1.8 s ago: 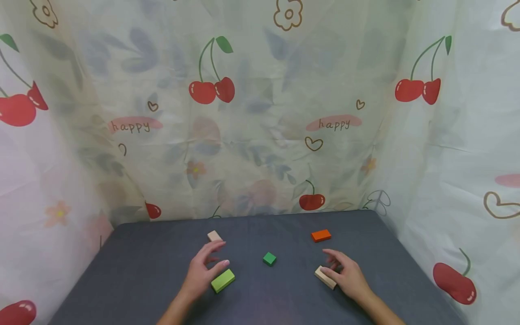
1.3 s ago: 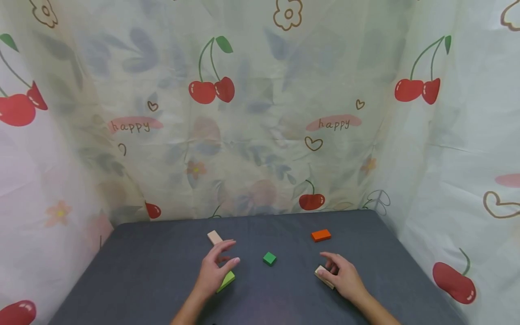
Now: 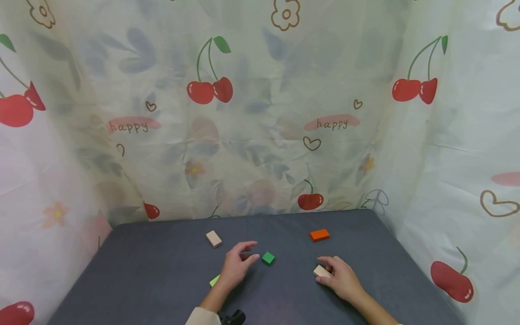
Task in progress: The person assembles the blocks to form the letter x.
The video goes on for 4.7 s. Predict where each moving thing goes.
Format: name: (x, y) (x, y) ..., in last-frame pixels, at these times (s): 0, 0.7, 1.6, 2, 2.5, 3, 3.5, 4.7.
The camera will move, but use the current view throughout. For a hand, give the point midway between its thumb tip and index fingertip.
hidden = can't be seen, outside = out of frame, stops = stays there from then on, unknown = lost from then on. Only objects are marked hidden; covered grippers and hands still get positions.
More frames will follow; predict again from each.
long natural wood block: (323, 274) (323, 274) (323, 274) (324, 274) (324, 271) (323, 270) (322, 268) (312, 269)
left hand: (258, 245) (265, 247) (267, 251) stops

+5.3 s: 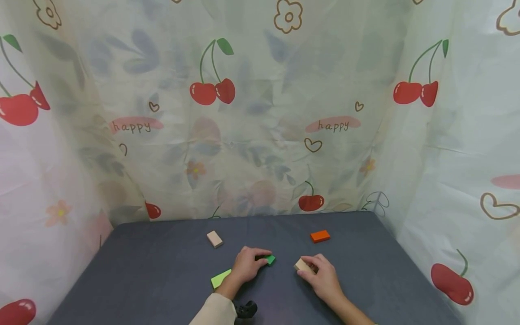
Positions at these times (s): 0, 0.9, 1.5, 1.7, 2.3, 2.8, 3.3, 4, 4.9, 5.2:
long natural wood block: (304, 268) (297, 269) (293, 269) (293, 269) (291, 267) (290, 267) (287, 267) (283, 266) stops
right hand: (298, 261) (291, 263) (288, 263) (287, 263) (285, 261) (284, 261) (281, 261) (278, 261) stops

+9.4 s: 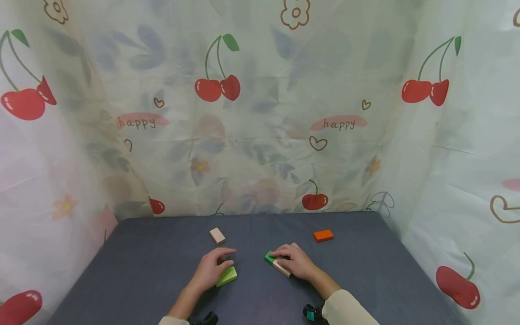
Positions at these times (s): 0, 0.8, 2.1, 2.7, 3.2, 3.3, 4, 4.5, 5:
lime green rectangular block: (227, 276) (227, 276) (226, 275) (227, 275) (228, 271) (228, 270) (231, 265) (236, 266) (242, 269)
left hand: (236, 253) (232, 265) (234, 273) (233, 272) (234, 268) (234, 267) (238, 260) (242, 261) (248, 264)

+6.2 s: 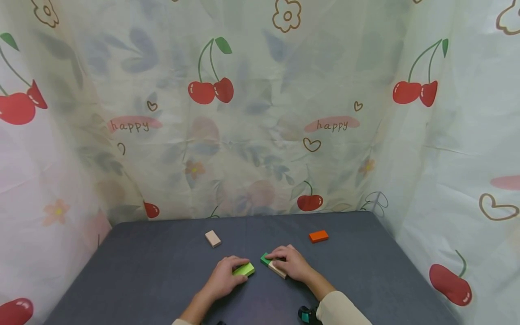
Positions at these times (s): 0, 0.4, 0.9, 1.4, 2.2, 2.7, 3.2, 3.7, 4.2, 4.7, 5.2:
lime green rectangular block: (244, 271) (247, 269) (249, 268) (252, 267) (256, 267) (257, 268) stops
left hand: (250, 265) (251, 264) (254, 262) (257, 260) (260, 262) (261, 263) (263, 263) (264, 262) (264, 261) (265, 259) (261, 257)

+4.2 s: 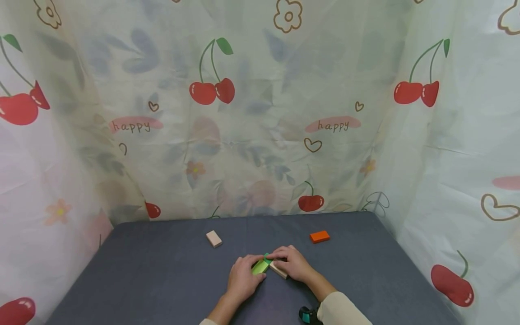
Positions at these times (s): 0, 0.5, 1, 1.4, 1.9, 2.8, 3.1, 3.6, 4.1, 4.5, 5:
left hand: (265, 262) (266, 259) (262, 257) (253, 253) (243, 249) (232, 246) (228, 246) (223, 245) stops
right hand: (270, 256) (270, 256) (271, 254) (268, 261) (263, 267) unknown

